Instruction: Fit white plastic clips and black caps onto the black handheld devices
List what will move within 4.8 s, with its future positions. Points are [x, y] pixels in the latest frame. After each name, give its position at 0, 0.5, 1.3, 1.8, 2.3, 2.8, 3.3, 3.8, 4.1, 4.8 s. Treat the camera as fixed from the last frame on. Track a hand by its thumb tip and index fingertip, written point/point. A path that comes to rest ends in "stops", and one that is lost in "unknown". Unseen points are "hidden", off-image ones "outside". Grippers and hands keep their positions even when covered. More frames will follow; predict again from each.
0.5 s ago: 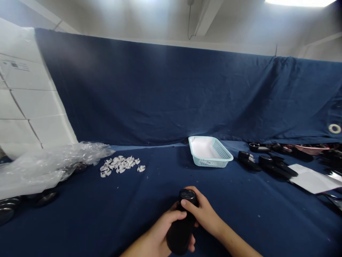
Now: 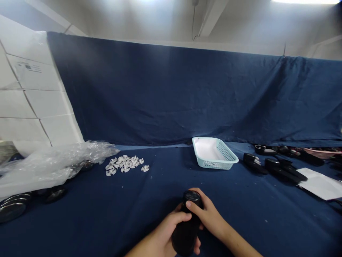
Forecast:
black handheld device with round head: [188, 223] [188, 222] [188, 206] [186, 195] [192, 208] [194, 211] [194, 211] [192, 209] [192, 209] [179, 197]
left hand: [189, 213]/[195, 212] [186, 206]/[197, 213] [177, 196]/[193, 202] [188, 209]/[175, 182] [198, 234]/[188, 191] [197, 237]/[192, 193] [196, 234]/[193, 193] [195, 233]/[192, 192] [195, 233]/[191, 192] [181, 201]/[182, 188]
right hand: [187, 202]/[187, 194] [188, 200]/[188, 193] [196, 191]/[196, 183] [199, 186]/[195, 179] [208, 186]/[195, 190] [211, 187]/[198, 191] [206, 187]/[197, 192] [204, 187]/[195, 196] [203, 187]/[197, 197] [195, 190]/[190, 189]

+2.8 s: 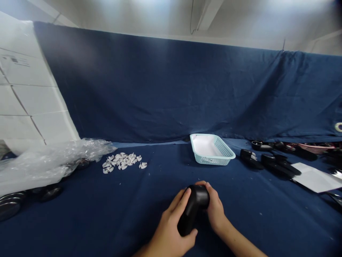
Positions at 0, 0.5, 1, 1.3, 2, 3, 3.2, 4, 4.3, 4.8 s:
black handheld device with round head: [191, 207] [191, 207] [189, 205] [189, 205] [176, 194] stops
left hand: [194, 232]/[189, 190] [193, 229]/[190, 190] [192, 228]/[189, 189] [191, 228]/[188, 188] [178, 198]/[179, 185] [183, 201]/[180, 186] [183, 199]/[180, 185] [183, 203]/[180, 186] stops
right hand: [207, 183]/[195, 187] [203, 184]/[194, 189] [201, 183]/[193, 192] [200, 183]/[194, 193] [192, 186]/[187, 186] [189, 188]/[189, 183] [189, 188]/[189, 184] [189, 190]/[192, 188] [191, 188]/[192, 187] [190, 191]/[194, 189]

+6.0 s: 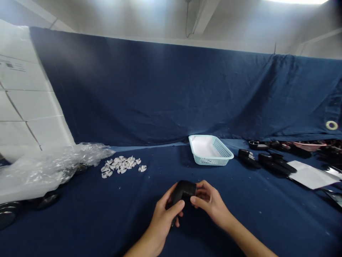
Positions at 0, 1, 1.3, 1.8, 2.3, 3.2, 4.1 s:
black handheld device with round head: [180, 196] [185, 198] [208, 191] [202, 200] [189, 207] [180, 206] [179, 208]
right hand: [192, 199]/[194, 191] [198, 186]/[195, 182] [210, 179]/[203, 184] [203, 182]/[201, 183] [192, 192]/[196, 182] [188, 211]/[189, 179] [192, 205]/[188, 180]

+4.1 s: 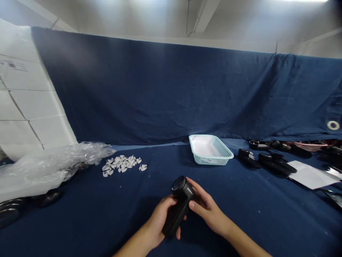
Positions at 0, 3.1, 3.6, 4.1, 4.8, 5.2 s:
black handheld device with round head: [178, 206] [98, 225] [121, 209] [126, 202] [121, 201] [123, 193]
left hand: [176, 198]/[185, 200] [88, 217]/[96, 204] [123, 177]/[125, 178] [133, 185]/[132, 174] [127, 183]/[127, 179] [130, 189]/[131, 178]

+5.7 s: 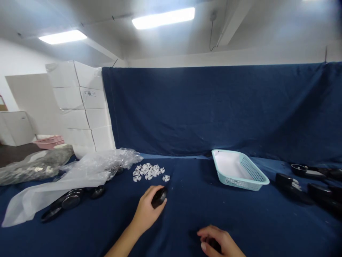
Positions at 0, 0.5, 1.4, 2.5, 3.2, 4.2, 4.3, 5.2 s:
black handheld device with round head: [159, 198] [158, 199] [150, 199] [158, 200] [153, 195] [155, 195] [158, 196] [166, 214]
left hand: [166, 199]/[165, 189] [163, 200]/[164, 189] [148, 188]/[156, 179] [163, 194]/[167, 192] [160, 186]/[161, 184] [161, 187]/[162, 184] [164, 188]/[165, 185] [157, 190]/[162, 192]

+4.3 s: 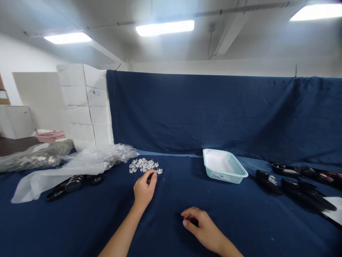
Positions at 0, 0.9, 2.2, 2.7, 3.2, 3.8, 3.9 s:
black handheld device with round head: [150, 181] [156, 194] [170, 213] [171, 201] [180, 205] stops
left hand: [155, 174]/[156, 173] [149, 175]/[153, 177] [174, 185]/[176, 189] [174, 195]/[176, 186] [183, 209]/[188, 193] [182, 211]/[189, 198] [182, 214]/[189, 198]
right hand: [185, 221]/[182, 218] [185, 222]/[182, 219] [184, 228]/[177, 221] [184, 227]/[179, 216] [184, 220]/[183, 224] [198, 208]/[200, 190] [192, 219]/[191, 196]

